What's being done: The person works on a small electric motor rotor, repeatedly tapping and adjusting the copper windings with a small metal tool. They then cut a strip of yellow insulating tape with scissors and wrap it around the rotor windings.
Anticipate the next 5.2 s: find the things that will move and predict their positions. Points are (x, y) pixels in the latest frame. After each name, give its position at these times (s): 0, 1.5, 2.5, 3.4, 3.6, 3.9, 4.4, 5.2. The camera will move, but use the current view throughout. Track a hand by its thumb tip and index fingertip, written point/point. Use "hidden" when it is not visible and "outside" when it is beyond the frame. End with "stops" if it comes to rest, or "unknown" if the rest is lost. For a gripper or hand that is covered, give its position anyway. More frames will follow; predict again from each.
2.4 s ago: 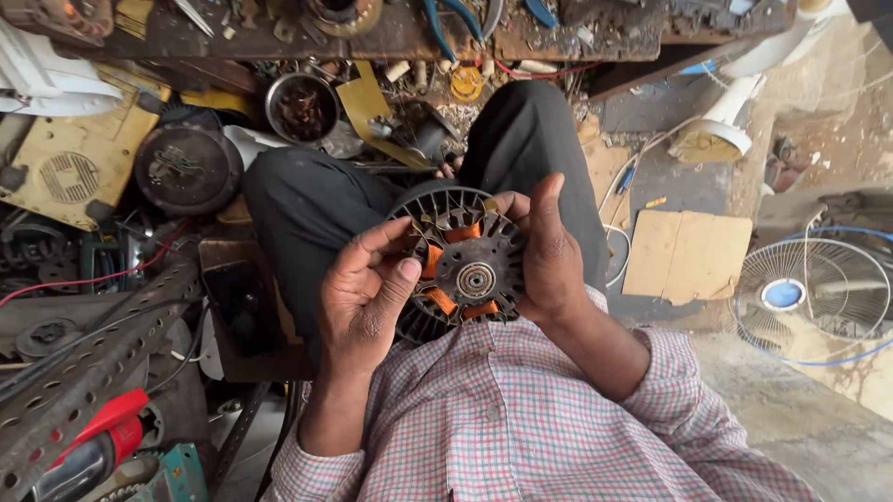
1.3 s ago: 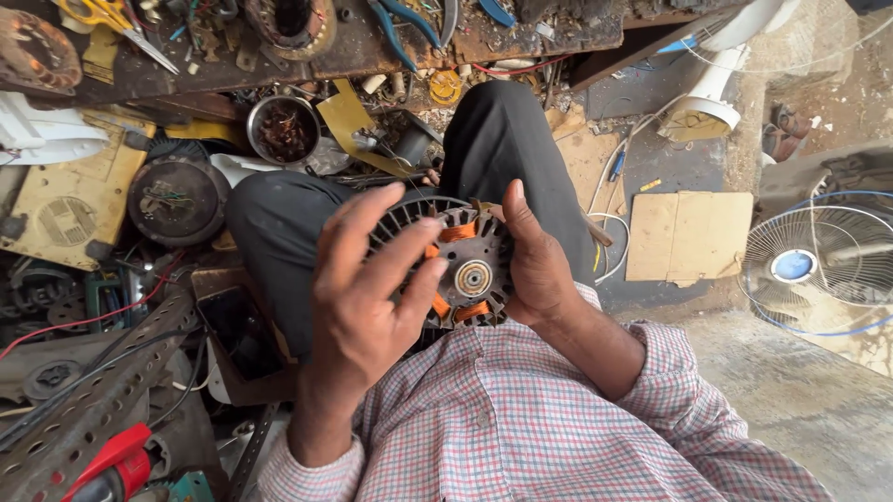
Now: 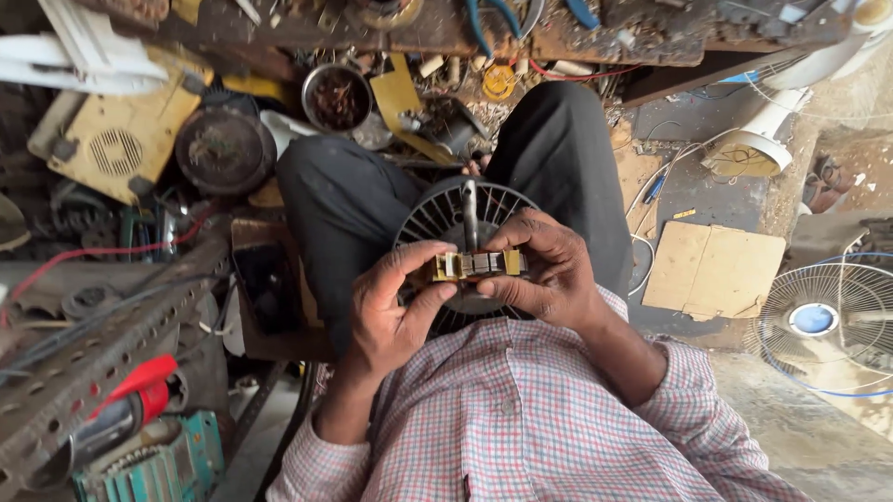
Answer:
motor rotor with copper windings: (472, 265) (477, 265) (488, 257) (477, 266) (480, 258) (485, 264) (480, 260) (474, 264)
left hand: (453, 284)/(441, 244) (476, 281)/(472, 266) (487, 297)/(484, 278) (504, 203)/(482, 193) (492, 212)/(481, 203) (515, 227)/(522, 216) (497, 301)/(509, 290) (471, 224)/(470, 218)
right hand: (487, 289)/(491, 254) (507, 258)/(497, 250) (517, 229)/(518, 221) (504, 159)/(500, 159) (492, 203)/(504, 194) (576, 180)/(604, 177) (636, 286)/(638, 276) (516, 309)/(526, 314)

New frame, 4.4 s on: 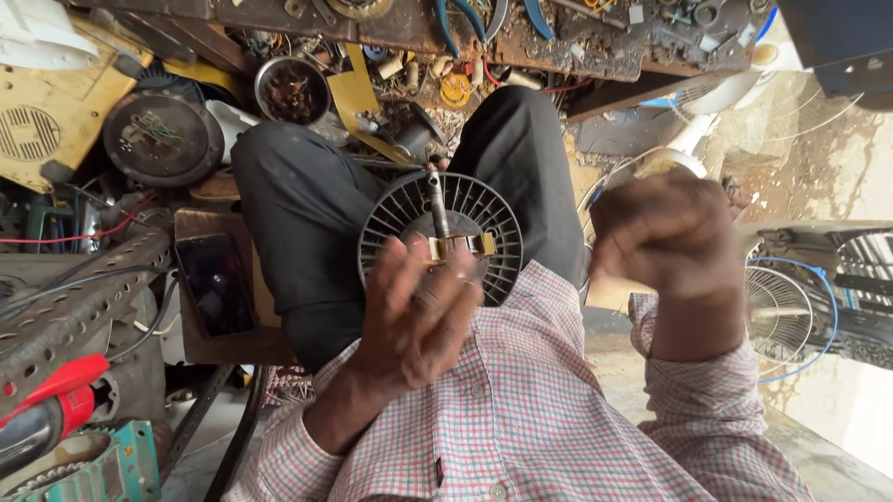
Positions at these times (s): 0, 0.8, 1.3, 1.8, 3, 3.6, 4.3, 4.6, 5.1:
motor rotor with copper windings: (449, 248) (443, 252) (449, 247) (443, 262) (444, 296) (440, 274) (455, 240) (461, 233) (452, 235)
left hand: (465, 288)/(477, 277) (441, 212)/(439, 207) (426, 268)/(422, 251) (434, 278)/(421, 246) (422, 256)/(411, 241) (391, 257)/(389, 236) (406, 257)/(401, 228) (218, 250)/(204, 237) (290, 318)/(289, 316)
right hand: (601, 260)/(601, 253) (482, 297)/(491, 302) (478, 164)/(478, 147) (485, 258)/(469, 244) (488, 276)/(463, 288) (496, 267)/(477, 255) (497, 248)/(498, 235) (508, 240)/(504, 218) (496, 240)/(494, 226)

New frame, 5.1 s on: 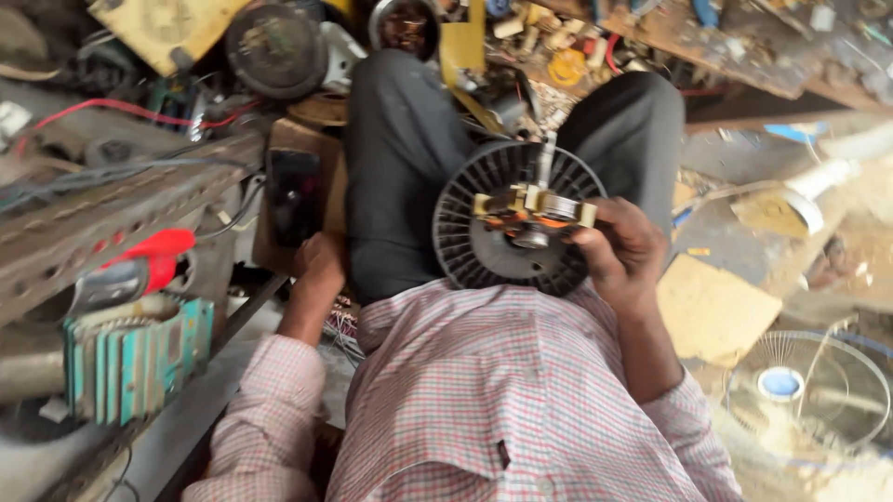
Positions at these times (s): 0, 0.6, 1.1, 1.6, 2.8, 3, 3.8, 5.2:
motor rotor with copper windings: (536, 212) (531, 198) (541, 220) (537, 227) (516, 232) (519, 230) (527, 225) (514, 229)
small yellow screwdriver: hidden (449, 227) (501, 217) (529, 206) (463, 299) (505, 282) (520, 280) (520, 280)
left hand: (347, 251)/(346, 249) (424, 245)/(425, 203) (481, 236)/(483, 200) (500, 230)/(505, 197) (449, 296)/(468, 289) (482, 288)/(495, 277) (530, 244)/(542, 222) (552, 167)/(529, 159)
right hand: (581, 229)/(581, 215) (600, 208)/(581, 197) (608, 205)/(581, 206) (601, 210)/(573, 210) (561, 247)/(556, 224) (587, 241)/(586, 212) (556, 226)/(530, 208) (584, 136)/(585, 138)

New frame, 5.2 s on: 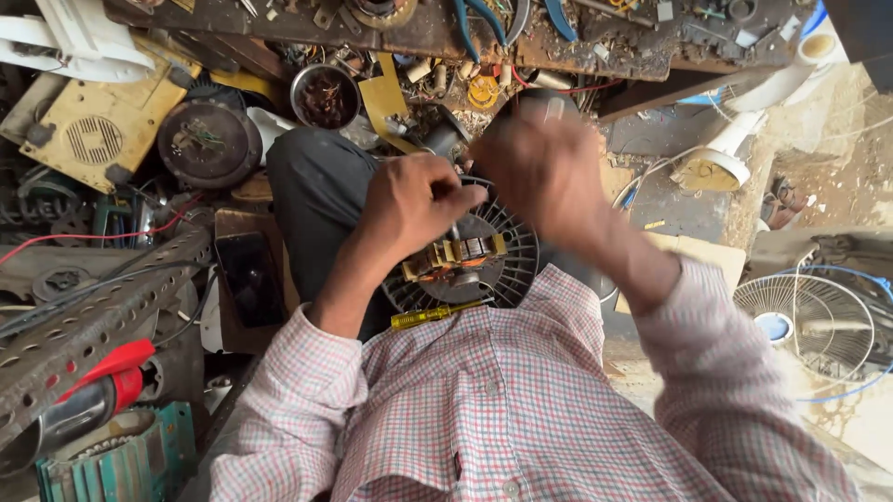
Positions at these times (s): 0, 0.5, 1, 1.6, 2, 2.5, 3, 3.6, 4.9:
motor rotor with copper windings: (455, 257) (459, 260) (456, 254) (459, 254) (472, 248) stops
left hand: (472, 193)/(451, 191) (470, 284)/(465, 272) (473, 213)/(470, 205) (469, 208)/(467, 199) (450, 231)/(447, 225) (470, 282)/(465, 275) (475, 260)/(481, 243) (468, 246)/(470, 243) (463, 254)/(467, 241)
right hand: (492, 160)/(493, 161) (513, 243)/(509, 240) (497, 304)/(498, 296) (501, 295)/(501, 291) (480, 181)/(477, 179) (496, 219)/(492, 212) (524, 274)/(506, 263) (509, 293)/(509, 287) (518, 289)/(525, 285)

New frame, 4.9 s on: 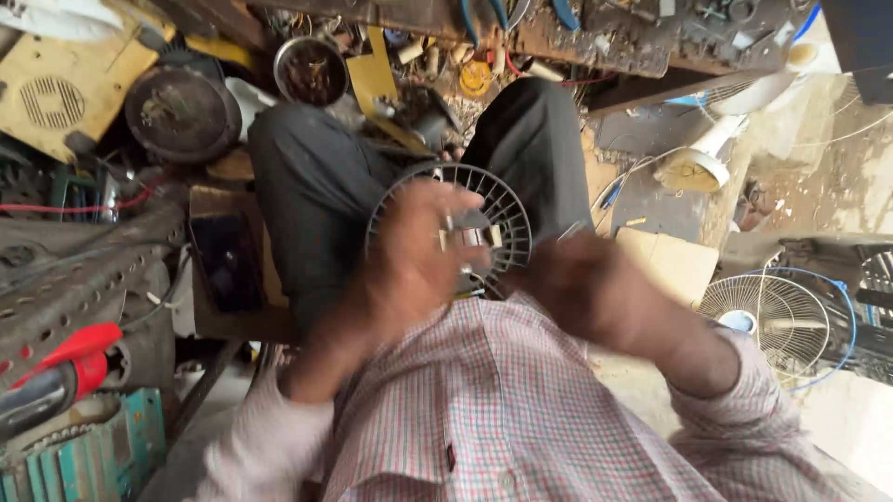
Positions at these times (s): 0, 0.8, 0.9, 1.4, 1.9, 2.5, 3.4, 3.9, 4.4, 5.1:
motor rotor with copper windings: (460, 241) (465, 241) (460, 243) (463, 242) (458, 239) (444, 250) (465, 240) (452, 244) (449, 244) (457, 240)
left hand: (457, 246)/(461, 232) (453, 275)/(453, 269) (449, 210)/(444, 205) (458, 270)/(463, 263) (465, 275)/(467, 265) (462, 209)/(454, 198) (464, 261)/(467, 245) (466, 200)/(464, 190) (465, 184)/(453, 169) (461, 276)/(465, 258)
right hand: (510, 283)/(517, 279) (481, 197)/(480, 185) (476, 168)/(477, 160) (487, 200)/(484, 192) (561, 223)/(563, 218) (468, 226)/(464, 218) (510, 244)/(525, 234) (485, 281)/(484, 278) (482, 174)/(476, 173) (482, 201)/(478, 194)

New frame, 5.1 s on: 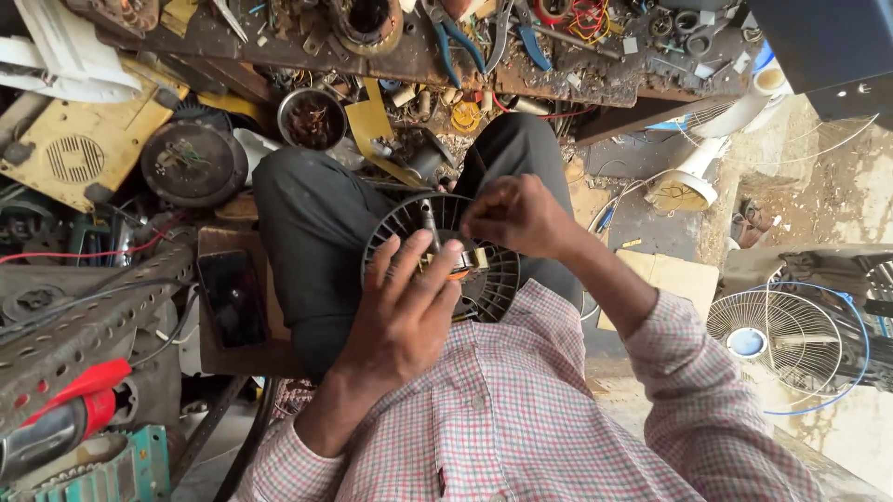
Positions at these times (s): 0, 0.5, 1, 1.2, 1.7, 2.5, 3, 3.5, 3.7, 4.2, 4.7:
motor rotor with copper windings: (446, 264) (436, 254) (443, 265) (425, 261) (426, 250) (440, 270) (440, 270) (440, 270) (440, 270) (440, 270) hidden
left hand: (454, 298)/(456, 281) (426, 278)/(414, 232) (413, 285)/(417, 277) (404, 285)/(410, 281) (397, 244)/(389, 238) (308, 240)/(305, 221) (204, 267)/(190, 261) (273, 253)/(269, 239) (289, 195)/(273, 184) (391, 124)/(388, 118) (380, 114)/(379, 112)
right hand: (473, 228)/(468, 221) (494, 236)/(469, 225) (444, 295)/(430, 257) (430, 286)/(418, 249) (419, 269)/(407, 240) (540, 247)/(544, 192) (551, 251)/(558, 235) (540, 248)/(551, 231) (528, 228)/(538, 205) (419, 236)/(431, 201) (442, 256)/(455, 220)

